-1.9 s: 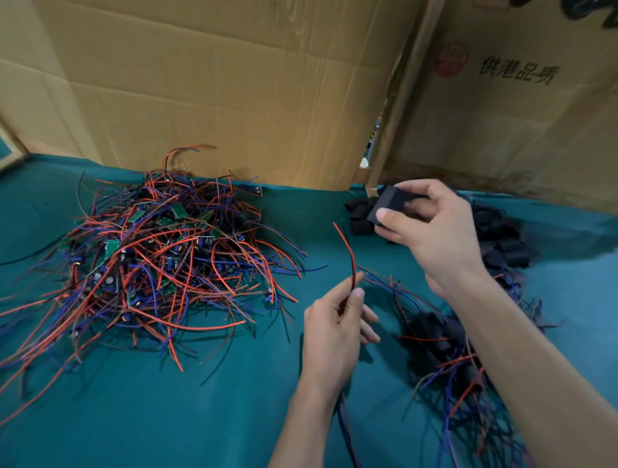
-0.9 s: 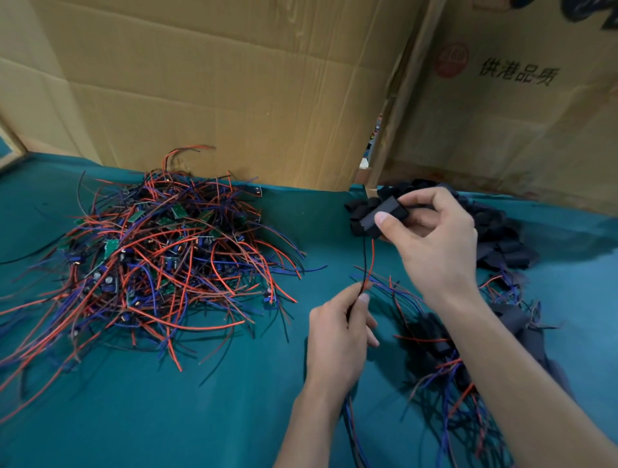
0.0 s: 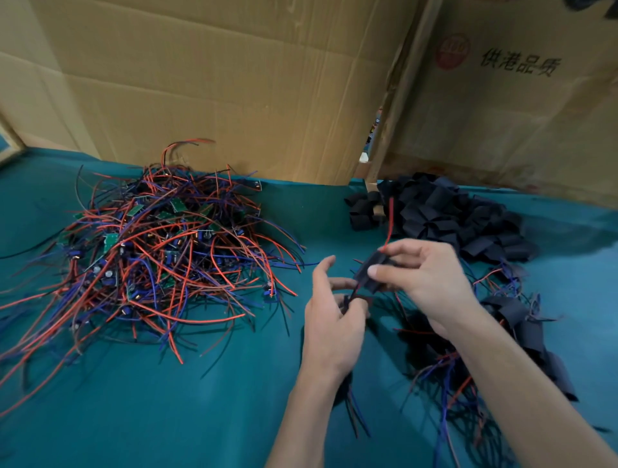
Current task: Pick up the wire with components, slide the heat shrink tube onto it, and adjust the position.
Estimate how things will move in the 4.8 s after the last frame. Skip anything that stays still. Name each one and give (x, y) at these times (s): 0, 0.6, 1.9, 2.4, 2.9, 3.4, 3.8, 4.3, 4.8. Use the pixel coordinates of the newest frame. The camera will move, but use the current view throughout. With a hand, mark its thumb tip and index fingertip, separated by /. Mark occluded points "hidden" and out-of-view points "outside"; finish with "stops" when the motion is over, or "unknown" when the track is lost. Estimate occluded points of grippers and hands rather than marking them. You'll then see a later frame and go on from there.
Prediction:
small circuit board with red, black and blue wires: (346, 305) (365, 293) hidden hidden hidden hidden hidden hidden hidden
small circuit board with thin wires: (268, 290) (268, 290) (253, 293) (250, 289) (343, 220) (357, 291) (359, 286) (365, 288) (357, 286)
black heat shrink tube: hidden hidden hidden hidden hidden hidden hidden (384, 191) (361, 269)
left hand: (359, 303)/(343, 260) (366, 298)/(375, 293) (353, 297)/(361, 298) unknown
right hand: (369, 275)/(376, 260) (377, 267)/(379, 255) (242, 293)/(276, 281) (243, 301)/(248, 275) (345, 221)/(335, 224) (378, 291)/(381, 305) (379, 230)/(396, 228) (384, 186)/(385, 180) (361, 271)/(366, 248)

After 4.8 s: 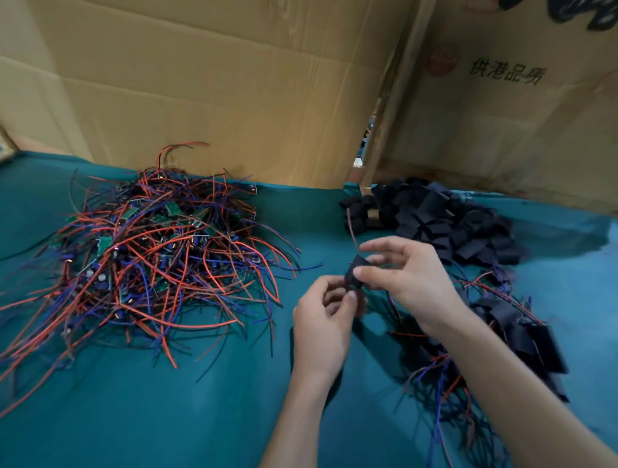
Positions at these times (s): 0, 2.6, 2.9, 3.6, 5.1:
small circuit board with red and black wires: hidden (212, 223) (321, 158) (357, 293) (359, 301)
right hand: (356, 275)/(362, 252) (203, 228)/(217, 220) (326, 156)/(321, 151) (379, 230)/(374, 223) (358, 214)/(364, 208)

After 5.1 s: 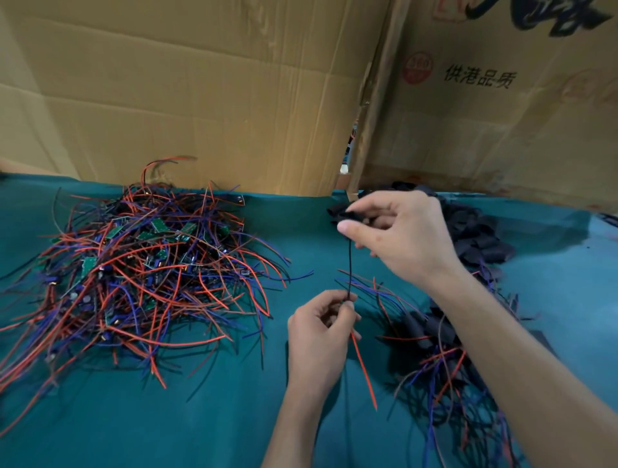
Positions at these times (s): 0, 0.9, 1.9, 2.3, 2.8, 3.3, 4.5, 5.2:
small circuit board with red and black wires: (348, 309) (353, 300) (353, 304) (351, 297) (350, 287) (334, 288) (356, 295) (357, 297)
black heat shrink tube: (350, 218) (364, 283) (356, 293) (354, 282) (406, 241) (419, 307) (369, 281) (388, 269)
left hand: (347, 306)/(357, 304) (354, 312)/(351, 298) (350, 306)/(351, 295) (352, 301)/(349, 296) (350, 304)/(352, 285) (343, 293)/(342, 279) (359, 302)/(354, 290) (352, 303)/(354, 295)
right hand: (341, 223)/(347, 216) (362, 274)/(367, 278) (353, 280)/(356, 284) (354, 274)/(358, 273) (413, 232)/(418, 231) (414, 297)/(408, 298) (369, 271)/(388, 278) (396, 243)/(383, 263)

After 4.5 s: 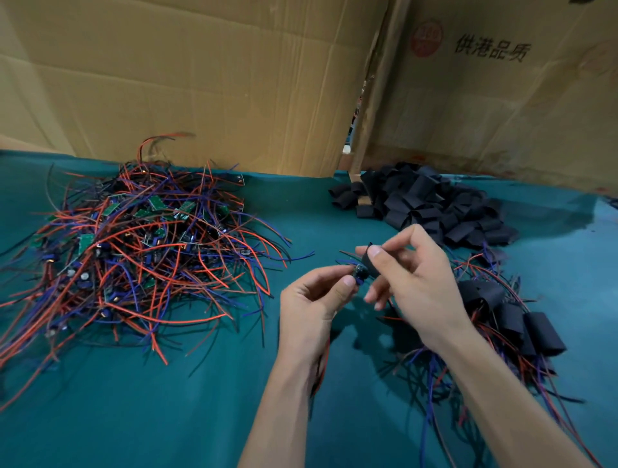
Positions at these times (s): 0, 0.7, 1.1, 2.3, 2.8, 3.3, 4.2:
small circuit board with red and black wires: (358, 275) (359, 276) (351, 275) (350, 286) hidden hidden hidden
black heat shrink tube: (372, 261) (392, 249) (369, 262) (357, 279) hidden hidden hidden
green circuit board with red, black and blue wires: hidden hidden hidden hidden hidden (258, 252) (312, 292)
left hand: (361, 282)/(356, 270) (354, 283)/(356, 274) (350, 283)/(351, 274) (356, 279)/(348, 282) (351, 287)/(352, 279) (339, 289)/(344, 275) (311, 266)/(319, 260)
right hand: (371, 251)/(391, 258) (402, 222)/(387, 242) (380, 235)/(379, 254) (362, 257)/(350, 266) (406, 228)/(426, 235) (263, 259)/(275, 265) (341, 373)/(367, 374)

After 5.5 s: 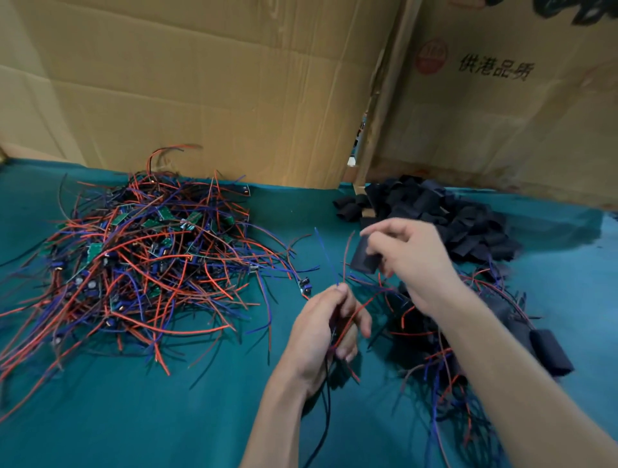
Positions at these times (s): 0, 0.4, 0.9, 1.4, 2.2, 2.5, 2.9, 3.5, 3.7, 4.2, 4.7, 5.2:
green circuit board with red, black and blue wires: (336, 333) (335, 337) (341, 343) (342, 345) (338, 346) (334, 347) (331, 347) (337, 344) (333, 335) (328, 310) (336, 258) (347, 272)
black heat shrink tube: (366, 254) (365, 266) (362, 229) (368, 230) (387, 230) (386, 231) (384, 233) (368, 243) (351, 270) (348, 268) (380, 214) (371, 228)
left hand: (353, 285)/(348, 316) (352, 281)/(346, 322) (358, 288)/(349, 327) (366, 299)/(346, 333) (361, 298)/(346, 332) (357, 293)/(345, 329) (354, 292)/(340, 327) (358, 294)/(344, 329) (346, 290)/(346, 320) (337, 291)/(342, 289) (349, 282)/(369, 282) (337, 279)/(352, 291)
right hand: (370, 249)/(362, 242) (359, 251)/(361, 248) (365, 201)/(370, 226) (364, 198)/(370, 225) (384, 203)/(390, 226) (382, 203)/(382, 226) (380, 208)/(383, 224) (368, 212)/(377, 241) (341, 236)/(354, 266) (338, 242)/(349, 258) (375, 190)/(382, 207) (372, 193)/(379, 213)

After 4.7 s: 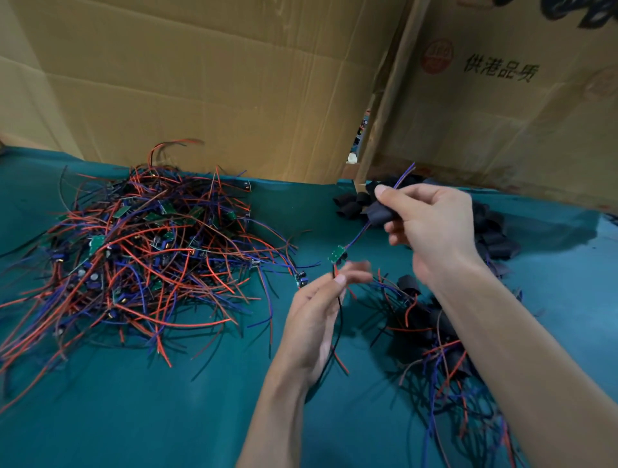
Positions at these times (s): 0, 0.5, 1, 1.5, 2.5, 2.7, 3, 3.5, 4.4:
green circuit board with red, black and blue wires: (338, 255) (348, 269) (355, 280) (420, 264) hidden hidden hidden hidden hidden
black heat shrink tube: (382, 211) (373, 226) (362, 270) (423, 259) hidden hidden hidden hidden hidden
small circuit board with red, blue and brown wires: (301, 279) (301, 279) (301, 279) (301, 279) (318, 294) (325, 293) (330, 294) (327, 297) (334, 293)
black heat shrink tube: hidden hidden hidden hidden hidden hidden hidden (362, 260) (356, 230)
left hand: (350, 278)/(371, 278) (339, 276)/(353, 287) (347, 289)/(353, 294) (350, 281)/(354, 284) (317, 276)/(324, 270) (322, 279)/(331, 274) (329, 279)/(338, 274) (326, 279)/(343, 270) (339, 271)/(360, 274)
right hand: (377, 188)/(385, 205) (375, 190)/(381, 211) (355, 243)/(362, 258) (403, 239)/(409, 248) (321, 306)/(331, 298) (403, 233)/(407, 230) (419, 242)/(434, 236) (358, 258)/(365, 249) (345, 235)/(357, 215)

